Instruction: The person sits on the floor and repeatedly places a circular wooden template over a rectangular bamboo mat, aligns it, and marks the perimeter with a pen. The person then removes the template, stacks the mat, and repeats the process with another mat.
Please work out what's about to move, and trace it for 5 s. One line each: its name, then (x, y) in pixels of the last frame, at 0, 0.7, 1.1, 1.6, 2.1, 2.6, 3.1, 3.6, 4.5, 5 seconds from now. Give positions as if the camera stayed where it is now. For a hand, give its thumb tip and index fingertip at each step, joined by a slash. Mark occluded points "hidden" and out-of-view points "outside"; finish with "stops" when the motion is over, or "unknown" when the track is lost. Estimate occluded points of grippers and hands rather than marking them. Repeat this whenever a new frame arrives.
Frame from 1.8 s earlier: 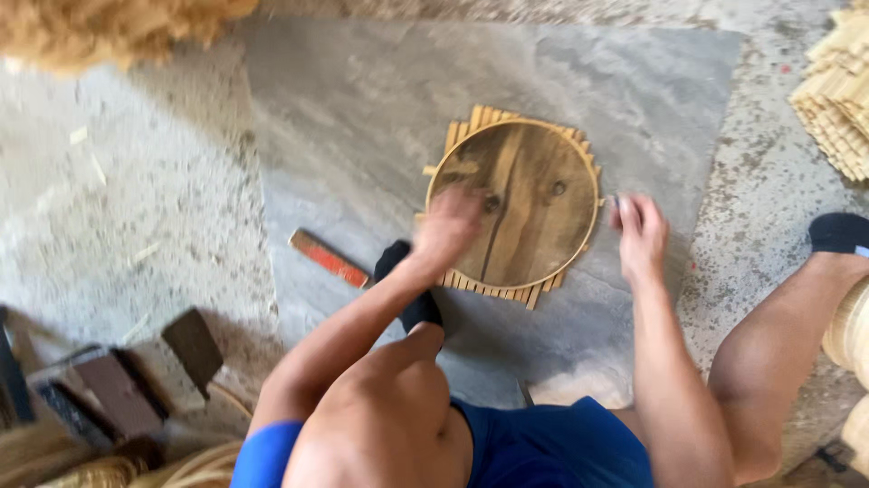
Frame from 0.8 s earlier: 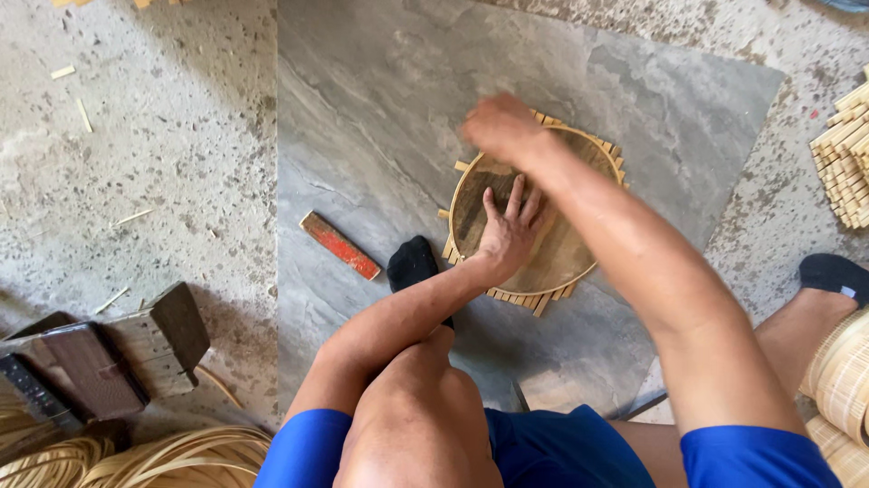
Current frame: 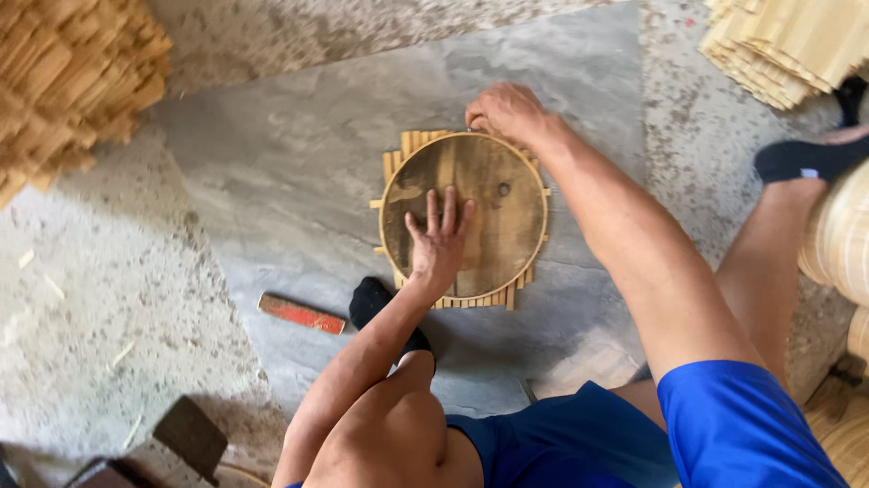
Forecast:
small blue pen: (471, 127) hidden hidden hidden hidden hidden hidden (409, 238) (490, 263) hidden
left hand: (467, 262)/(469, 200) (462, 259)/(465, 193) (461, 257)/(462, 185) (470, 256)/(473, 186) (479, 219)/(473, 161) (478, 208)/(482, 164) (477, 206)/(481, 161) (471, 209)/(482, 162) (466, 231)/(480, 159) (472, 232)/(483, 160)
right hand: (474, 123)/(472, 122) (550, 183)/(553, 178) (562, 209)/(560, 197) (460, 224)/(454, 213) (408, 251)/(402, 241) (393, 233)/(392, 223) (404, 238)/(400, 229) (410, 256)/(406, 241) (490, 278)/(484, 268) (552, 233)/(538, 233)

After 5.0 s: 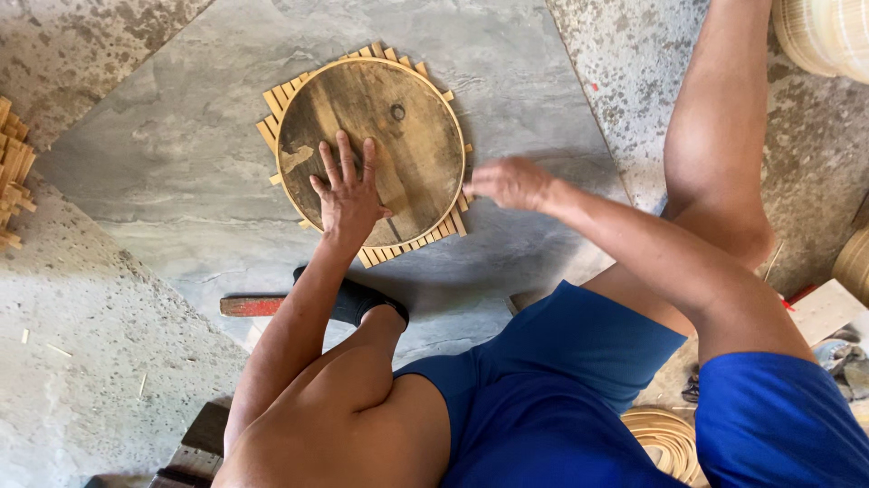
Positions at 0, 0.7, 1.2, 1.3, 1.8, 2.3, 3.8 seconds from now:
round wooden template: (371, 152) (371, 152) (371, 152) (374, 159) (232, 162) (182, 293) (193, 313)
bamboo slat mat: (367, 155) (367, 155) (367, 155) (367, 155) (367, 155) (367, 155) (350, 179)
small blue pen: hidden hidden (489, 142) (488, 142) (445, 144) hidden (504, 153)
left hand: (394, 216)/(367, 139) (392, 216)/(366, 138) (273, 180)/(266, 180) (282, 186)/(275, 190) (156, 250)/(153, 243) (172, 378)/(178, 377) (273, 212)/(276, 206)
right hand: (483, 184)/(467, 189) (472, 155)/(467, 149) (499, 143)/(494, 140) (497, 140)/(492, 138) (448, 141)/(444, 141) (302, 251)/(301, 246) (512, 147)/(504, 153)

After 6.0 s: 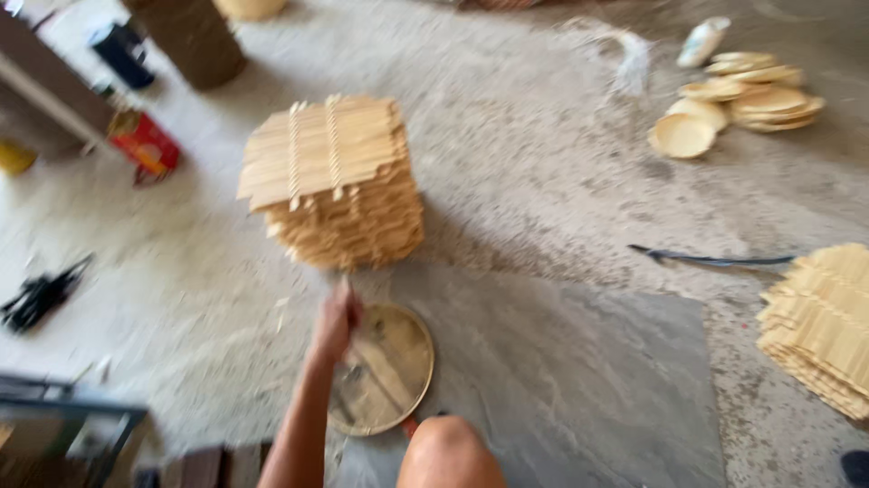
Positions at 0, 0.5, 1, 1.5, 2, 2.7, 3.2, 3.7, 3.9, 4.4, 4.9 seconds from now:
bamboo slat mat: (831, 314) (831, 314) (831, 314) (831, 314) (831, 314) (856, 296) (836, 275) (535, 363) (534, 363) (532, 337) (533, 353)
small blue pen: hidden outside outside outside hidden hidden hidden (660, 474) (625, 429) (611, 380) (613, 391)
left hand: (346, 286)/(357, 308) (524, 445)/(507, 458) (503, 437)/(496, 432) (509, 426)/(497, 422) (576, 325)/(567, 316) (766, 311)/(750, 304) (743, 271)/(737, 272) (466, 377)/(467, 381) (454, 379)/(451, 389) (449, 311)/(463, 320) (461, 335)/(461, 330)
right hand: (648, 457)/(644, 462) (650, 468)/(646, 471) (643, 476)/(639, 478) (636, 476)/(633, 477) outside outside outside (665, 469)/(656, 463) (635, 429)/(627, 430) (624, 381)/(611, 378) (616, 389)/(608, 392)

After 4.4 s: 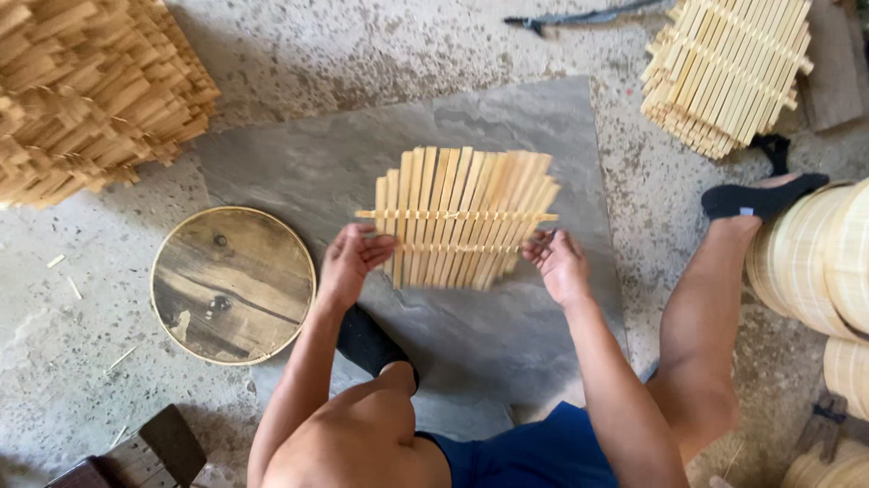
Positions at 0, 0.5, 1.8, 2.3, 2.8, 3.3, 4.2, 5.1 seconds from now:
round wooden template: (234, 285) (234, 285) (234, 285) (234, 285) (270, 285) (349, 230) (442, 261) (470, 234)
bamboo slat mat: (459, 218) (461, 229) (461, 237) (461, 237) (461, 237) (461, 237) (447, 214) (433, 233)
small blue pen: (549, 236) (549, 241) hidden (531, 300) (521, 320) (530, 316) (524, 273) hidden
left hand: (351, 231)/(373, 231) (376, 246)/(373, 238) (342, 295)/(350, 291) (227, 373)/(228, 366) (207, 361)/(220, 352) (307, 304)/(313, 294) (375, 278)/(384, 268) (370, 254)/(361, 251)
right hand: (562, 233)/(548, 234) (552, 239)/(543, 243) (550, 250)/(548, 256) (533, 289)/(528, 286) (524, 314)/(518, 309) (535, 313)/(534, 312) (531, 272)/(525, 267) (540, 262)/(536, 260)

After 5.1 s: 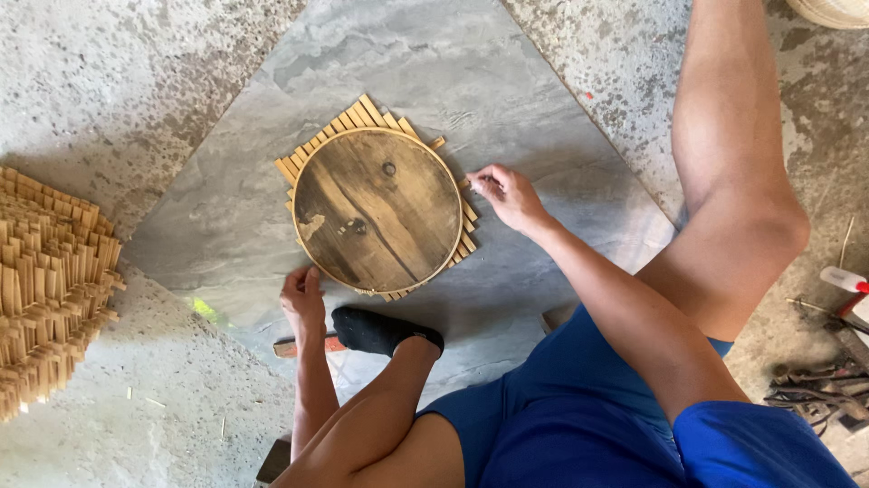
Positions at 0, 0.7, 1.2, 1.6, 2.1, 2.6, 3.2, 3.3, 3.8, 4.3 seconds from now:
bamboo slat mat: (376, 198) (374, 197) (378, 195) (376, 195) (385, 186) (382, 181) (361, 215) (361, 211) (357, 203) (361, 197)
small blue pen: hidden hidden hidden hidden hidden (499, 156) (335, 121) (328, 113) (329, 103) (412, 69)
left hand: (314, 269)/(309, 268) (318, 269)/(317, 268) (323, 268)/(322, 266) (322, 268)/(321, 265) (322, 270)/(325, 264) (329, 268)/(320, 262) (414, 271)/(407, 227) (412, 265)/(407, 225) (412, 262)/(409, 222) (347, 262)/(327, 245)
right hand: (476, 181)/(474, 178) (470, 172)/(468, 178) (475, 170)/(472, 176) (473, 167)/(470, 174) (493, 156)/(490, 161) (504, 151)/(502, 155) (330, 122)/(336, 117) (320, 118)/(327, 115) (320, 109)/(329, 106) (393, 76)/(400, 82)

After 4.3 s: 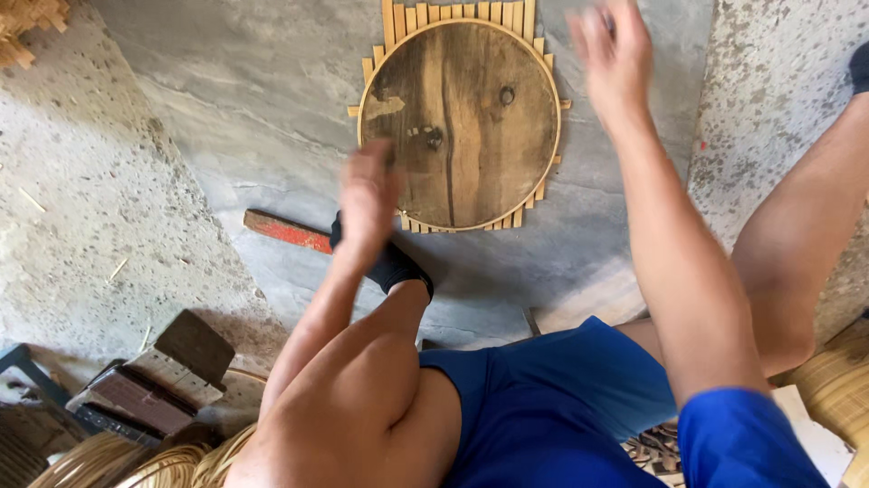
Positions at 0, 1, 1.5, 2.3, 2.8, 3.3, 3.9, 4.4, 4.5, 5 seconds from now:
small blue pen: (607, 20) (577, 148) (577, 153) (586, 150) (585, 149) (568, 158) hidden hidden hidden hidden
left hand: (398, 174)/(387, 144) (366, 154)/(364, 152) (359, 147)/(359, 144) (352, 163)/(352, 161) (348, 154)/(347, 150) (349, 148)/(349, 146) (348, 144)/(343, 143) stops
right hand: (584, 14)/(581, 25) (585, 142)/(580, 144) (584, 147)/(580, 149) (595, 148)/(590, 148) (593, 149)/(588, 148) (570, 154)/(568, 153) (565, 144)/(558, 145) stops

